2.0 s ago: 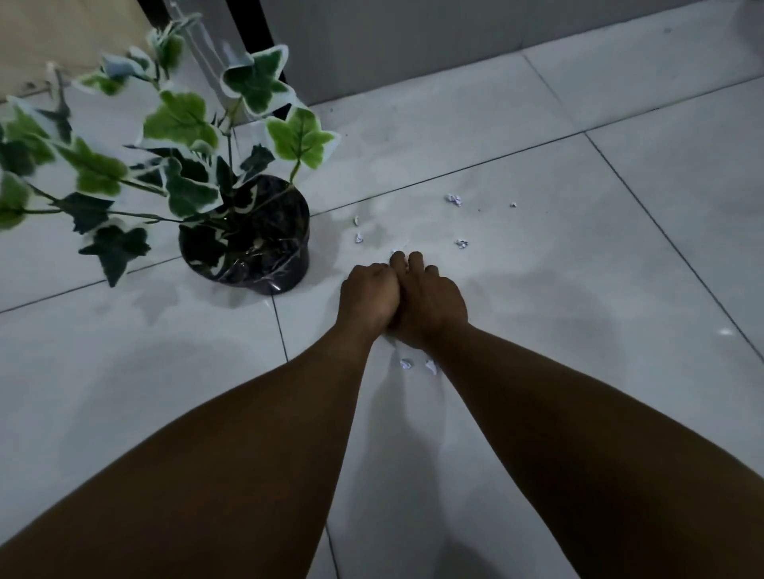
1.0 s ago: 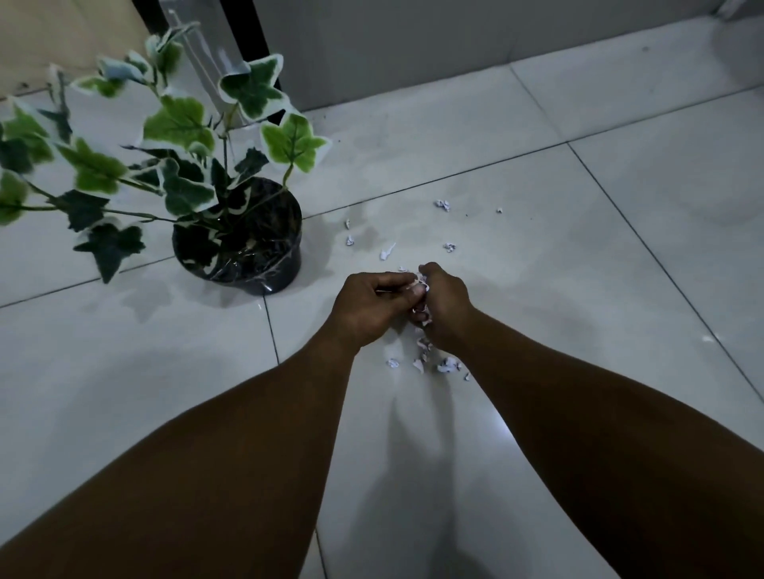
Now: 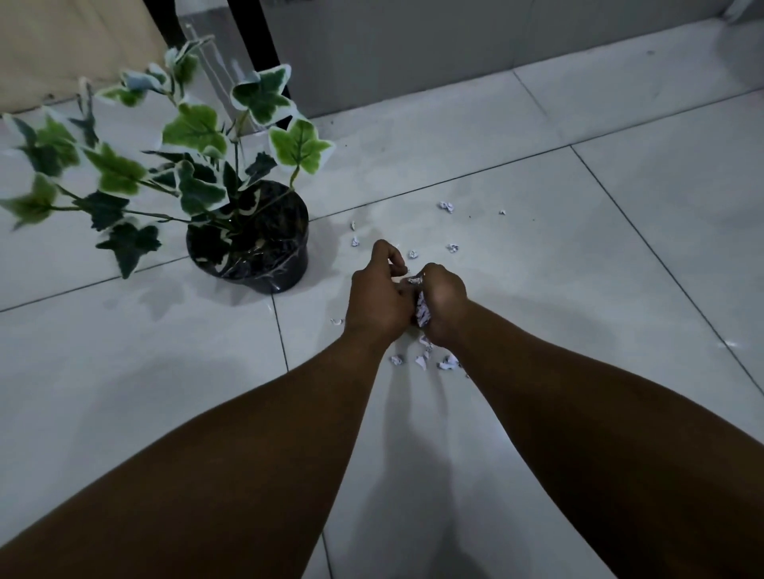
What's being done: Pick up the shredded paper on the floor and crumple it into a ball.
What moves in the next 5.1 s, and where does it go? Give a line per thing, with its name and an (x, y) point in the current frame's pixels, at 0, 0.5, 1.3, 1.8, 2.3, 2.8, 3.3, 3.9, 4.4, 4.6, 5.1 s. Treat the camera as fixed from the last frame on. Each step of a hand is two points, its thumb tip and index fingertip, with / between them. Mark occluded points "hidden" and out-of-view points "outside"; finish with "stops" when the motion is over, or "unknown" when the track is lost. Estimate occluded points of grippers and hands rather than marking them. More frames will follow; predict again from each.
shredded white paper scraps: (421, 308) (444, 284) (510, 218) (482, 238) (448, 262) (435, 288) (432, 303) (433, 288) (446, 290) (451, 289) (453, 295)
left hand: (403, 292)/(403, 270) (418, 234)/(419, 242) (467, 237)/(462, 238) (449, 246)/(452, 232) (446, 241)/(437, 212) (435, 264)/(414, 239) (429, 264)/(420, 247) (361, 249)/(365, 241) (374, 242)/(383, 233) (381, 250)/(365, 246) (417, 255)/(412, 254)
right hand: (419, 286)/(418, 289) (454, 250)/(434, 278) (505, 215)/(507, 210) (475, 236)/(468, 238) (462, 252)/(444, 255) (434, 258)/(423, 269) (430, 254)/(418, 273) (447, 259)/(440, 286) (462, 259)/(452, 289) (465, 256)/(457, 288) (463, 261)/(453, 295)

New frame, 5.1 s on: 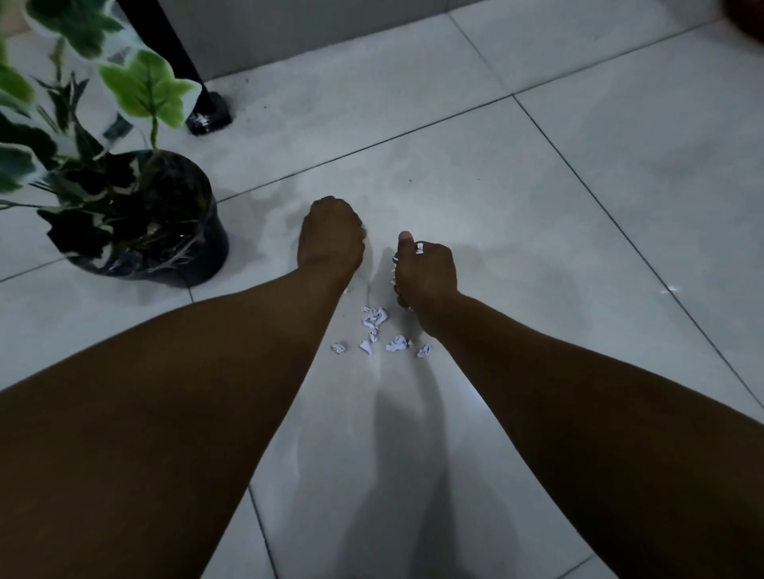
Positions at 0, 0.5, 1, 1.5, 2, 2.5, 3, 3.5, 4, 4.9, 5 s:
shredded white paper scraps: (395, 269) (401, 278) (389, 297) (403, 264) (420, 262) (396, 302) (413, 296) (440, 300) (427, 310) (404, 256) (390, 250)
left hand: (354, 228)/(350, 226) (401, 260)/(391, 229) (376, 286)/(363, 250) (351, 341)/(352, 321) (379, 350)/(379, 323) (382, 295)/(389, 280) (403, 295)/(371, 268) (403, 350)/(405, 335) (413, 290)/(424, 280) (309, 307)/(311, 294) (296, 315)/(292, 294)
right hand: (403, 230)/(395, 268) (408, 250)/(393, 265) (386, 247)/(379, 280) (391, 244)/(403, 285) (406, 243)/(409, 284) (398, 249)/(394, 289) (404, 241)/(403, 278) (448, 236)/(435, 280) (429, 257)/(416, 280) (400, 250)/(408, 255) (388, 246)/(402, 243)

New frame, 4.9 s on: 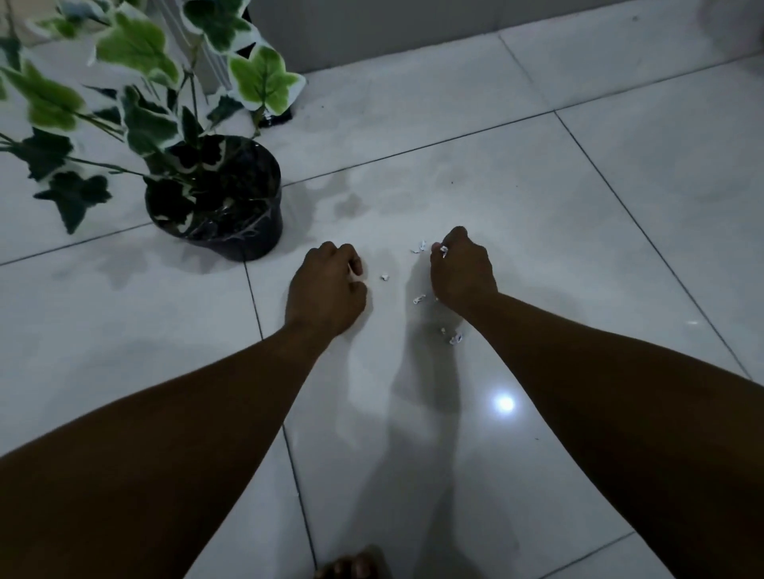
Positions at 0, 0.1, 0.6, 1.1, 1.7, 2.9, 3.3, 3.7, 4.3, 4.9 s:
shredded white paper scraps: (443, 249) (430, 243) (396, 263) (412, 263) (431, 264) (428, 281) (447, 276) (509, 264) (519, 280) (536, 288)
left hand: (353, 288)/(356, 277) (340, 294)/(338, 276) (310, 285)/(320, 271) (297, 304)/(312, 294) (330, 345)/(323, 331) (419, 256)/(404, 241) (432, 270)/(424, 244) (434, 327)/(423, 296) (466, 333)/(447, 344) (495, 329)/(484, 315)
right hand: (441, 244)/(447, 249) (430, 240)/(442, 238) (400, 263)/(405, 254) (390, 279)/(385, 266) (418, 259)/(417, 275) (416, 256)/(418, 267) (435, 244)/(440, 274) (496, 257)/(494, 282) (509, 275)/(509, 300) (526, 281)/(535, 307)

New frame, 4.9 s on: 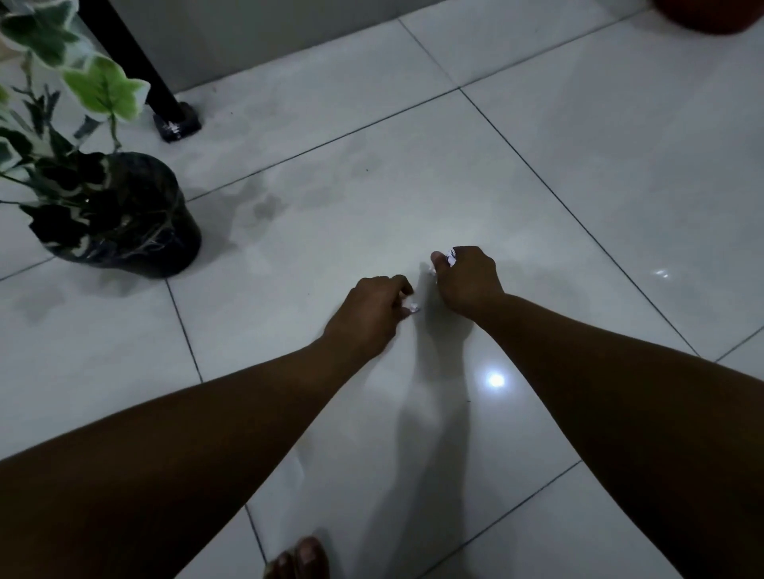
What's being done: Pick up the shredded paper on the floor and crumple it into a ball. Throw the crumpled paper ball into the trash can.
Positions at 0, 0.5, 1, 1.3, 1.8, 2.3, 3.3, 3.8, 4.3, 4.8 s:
shredded white paper scraps: (451, 259) (448, 263) (439, 276) (435, 280) (433, 261) (446, 247) (431, 243) (428, 237) outside hidden
left hand: (417, 304)/(408, 293) (423, 307)/(427, 300) (429, 268)/(426, 259) (428, 273)/(409, 268) (403, 291)/(382, 278) (367, 276)/(372, 272) (415, 266)/(417, 261) (398, 282)/(391, 267) (392, 100)/(385, 114) unknown
right hand: (443, 254)/(452, 278) (441, 258)/(449, 280) (431, 249)/(435, 270) (424, 257)/(426, 266) (417, 264)/(419, 283) (429, 246)/(435, 264) (421, 244)/(424, 267) (417, 240)/(420, 258) (575, 77)/(580, 85) unknown

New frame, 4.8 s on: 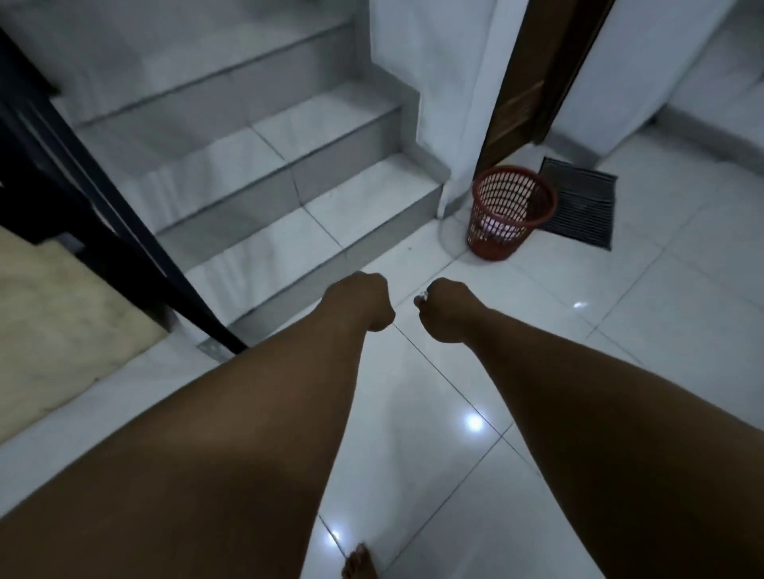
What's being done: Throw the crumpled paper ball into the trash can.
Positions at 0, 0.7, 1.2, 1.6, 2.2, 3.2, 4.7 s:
shredded white paper scraps: (424, 296) (569, 167) (570, 152) (546, 163) (523, 180) (511, 209) (511, 209)
left hand: (382, 309)/(375, 307) (591, 113)/(571, 113) (564, 110)/(551, 105) unknown
right hand: (428, 302)/(430, 314) (608, 147)/(602, 146) (612, 110)/(603, 120) (567, 123)/(567, 131) (542, 139)/(538, 145) (544, 145)/(540, 153) (605, 15)/(603, 22)

